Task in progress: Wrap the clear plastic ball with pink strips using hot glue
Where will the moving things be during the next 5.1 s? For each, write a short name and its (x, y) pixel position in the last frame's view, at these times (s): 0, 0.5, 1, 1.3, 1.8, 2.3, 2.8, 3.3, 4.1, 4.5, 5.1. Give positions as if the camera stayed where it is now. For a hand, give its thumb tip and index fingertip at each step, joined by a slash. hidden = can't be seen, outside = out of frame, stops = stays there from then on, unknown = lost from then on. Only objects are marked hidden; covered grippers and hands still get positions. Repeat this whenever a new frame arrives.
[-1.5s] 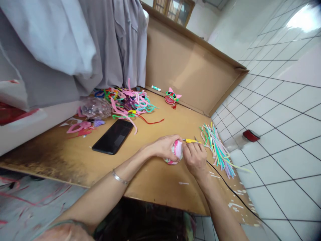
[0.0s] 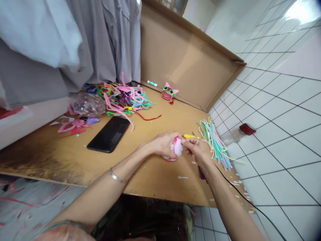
left hand: (176, 158)/(180, 141) (176, 158)/(180, 141) (176, 157)/(179, 140) (174, 157)/(178, 141) (176, 154)/(182, 140) (177, 155)/(182, 142) (177, 155)/(184, 137) (177, 154)/(184, 137) (177, 154)/(181, 135) (177, 153)/(179, 134) (176, 149)/(175, 133)
right hand: (180, 141)/(186, 147) (180, 144)/(183, 147) (180, 144)/(180, 147) (193, 135)/(191, 139) (188, 143)/(184, 139) (188, 142)/(182, 137) (186, 142)/(180, 137) (185, 143)/(179, 137) (195, 140)/(197, 138) (190, 141)/(195, 143) (194, 138)/(198, 135)

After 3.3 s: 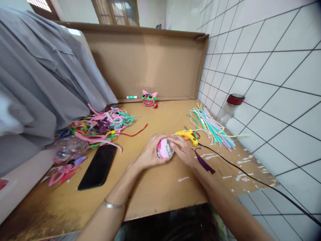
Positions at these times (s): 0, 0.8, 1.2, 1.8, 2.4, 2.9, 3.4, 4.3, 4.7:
yellow hot glue gun: (187, 135) (187, 135) (185, 133) (181, 128) stops
left hand: (169, 158)/(168, 138) (168, 157)/(166, 137) (168, 156)/(164, 136) stops
right hand: (171, 144)/(165, 140) (185, 134)/(189, 131) (184, 137)/(190, 135) (182, 133)/(186, 128) (180, 135)/(183, 129) stops

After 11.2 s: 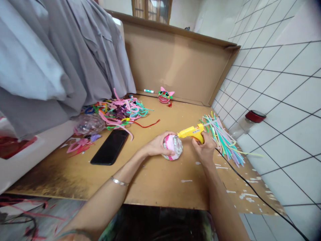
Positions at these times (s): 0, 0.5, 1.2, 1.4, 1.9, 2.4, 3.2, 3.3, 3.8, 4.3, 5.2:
yellow hot glue gun: (193, 132) (194, 132) (193, 132) (194, 132) (193, 132) (194, 133) (193, 132) (193, 132) (194, 132) (201, 132) (198, 139)
right hand: (195, 138)/(197, 137) (196, 138)/(198, 136) (194, 138)/(197, 137) (195, 138)/(198, 136) (194, 138)/(196, 137) (195, 138)/(198, 135) (195, 138)/(197, 138) (195, 139)/(197, 137) (195, 138)/(197, 135) (199, 136)/(203, 138) (187, 139)/(183, 135)

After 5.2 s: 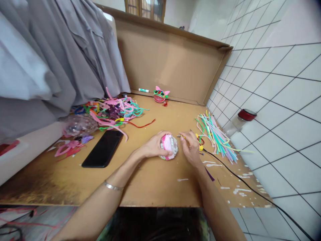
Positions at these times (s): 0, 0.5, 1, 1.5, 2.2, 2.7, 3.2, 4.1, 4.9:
right hand: (183, 138)/(178, 135) (178, 142)/(171, 137) (177, 143)/(170, 139) (176, 143)/(169, 139) (176, 145)/(170, 141) (176, 145)/(170, 140) (176, 144)/(170, 140) (178, 142)/(170, 137) (188, 140)/(197, 139)

